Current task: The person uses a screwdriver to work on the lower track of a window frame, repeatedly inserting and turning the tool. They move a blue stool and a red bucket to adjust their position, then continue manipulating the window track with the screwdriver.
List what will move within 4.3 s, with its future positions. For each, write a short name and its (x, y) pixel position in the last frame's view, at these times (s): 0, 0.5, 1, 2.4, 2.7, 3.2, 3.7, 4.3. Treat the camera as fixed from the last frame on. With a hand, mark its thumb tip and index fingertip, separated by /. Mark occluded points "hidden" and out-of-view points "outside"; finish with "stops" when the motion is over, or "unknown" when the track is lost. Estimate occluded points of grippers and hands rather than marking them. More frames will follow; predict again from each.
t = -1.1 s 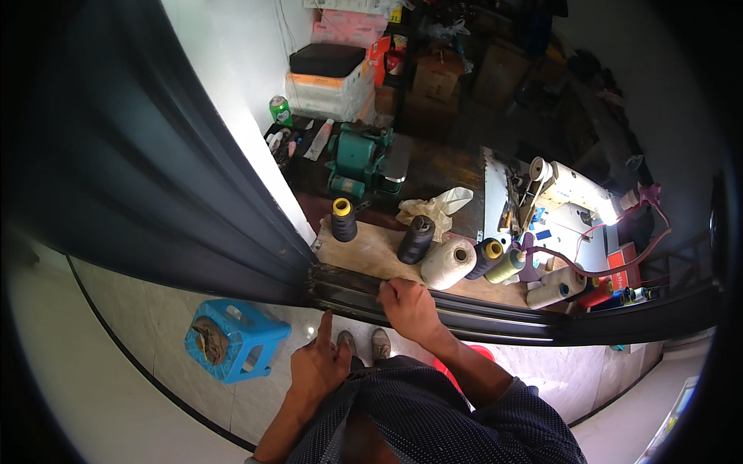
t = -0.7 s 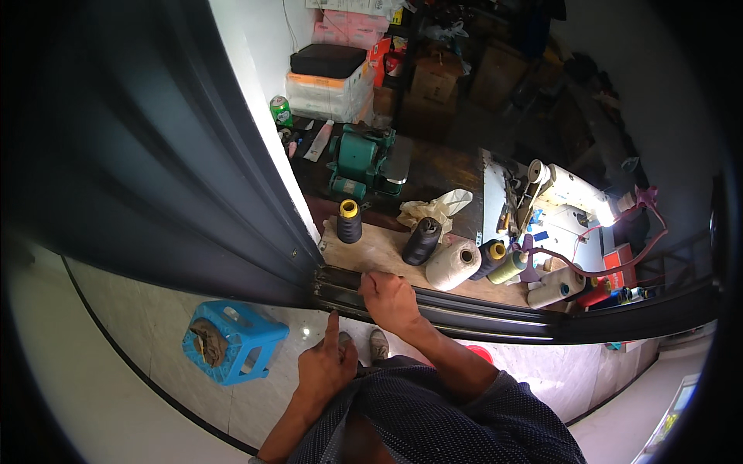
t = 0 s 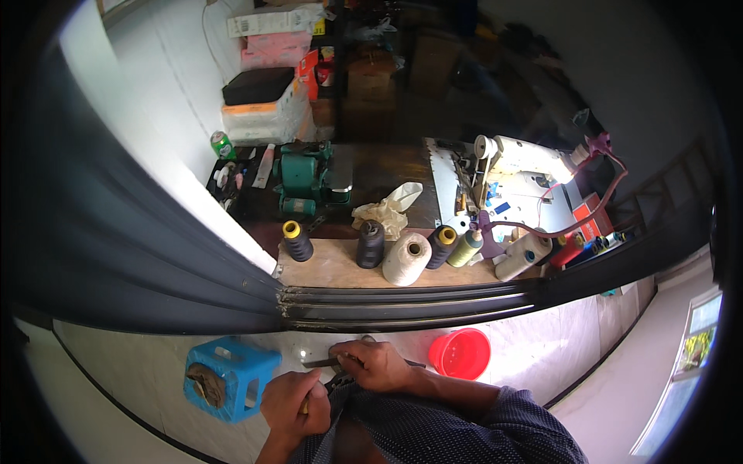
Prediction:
black and yellow screwdriver: (306, 405) (360, 368) (405, 331) hidden (333, 327) (370, 339) (344, 315) (390, 354)
thin metal scraping tool: (337, 362) hidden hidden (497, 304) (494, 306) stops
left hand: (315, 385)/(313, 369) (390, 366)/(398, 359) (444, 379)/(465, 367) (368, 349)/(379, 337) (400, 351)/(398, 330) (383, 354)/(366, 288) (335, 341)/(324, 308) (369, 362)/(377, 339)
right hand: (343, 360)/(339, 353) (372, 365)/(370, 358) (375, 369)/(376, 361) (487, 297)/(494, 292) (485, 302)/(496, 289) (374, 355)/(362, 308) (340, 323)/(336, 312) (395, 358)/(382, 348)

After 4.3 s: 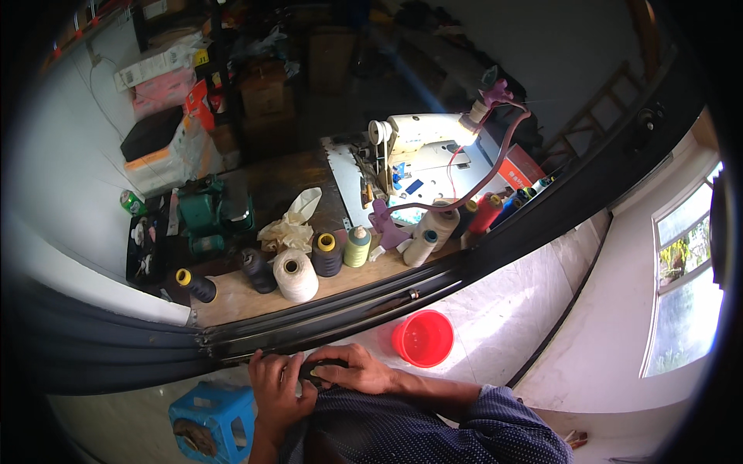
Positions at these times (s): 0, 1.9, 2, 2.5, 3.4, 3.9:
black and yellow screwdriver: (316, 370) (312, 376) (312, 377) (325, 394) (304, 441) (264, 427)
left hand: (300, 381)/(298, 359) (301, 386)/(295, 371) (304, 386)/(297, 370) (327, 404)/(315, 390) (215, 441)/(200, 445) (214, 437)/(206, 434)
right hand: (319, 374)/(307, 365) (387, 278)/(391, 267) (380, 288)/(382, 279) (323, 409)/(316, 390) (304, 448)/(311, 436) (263, 436)/(275, 427)

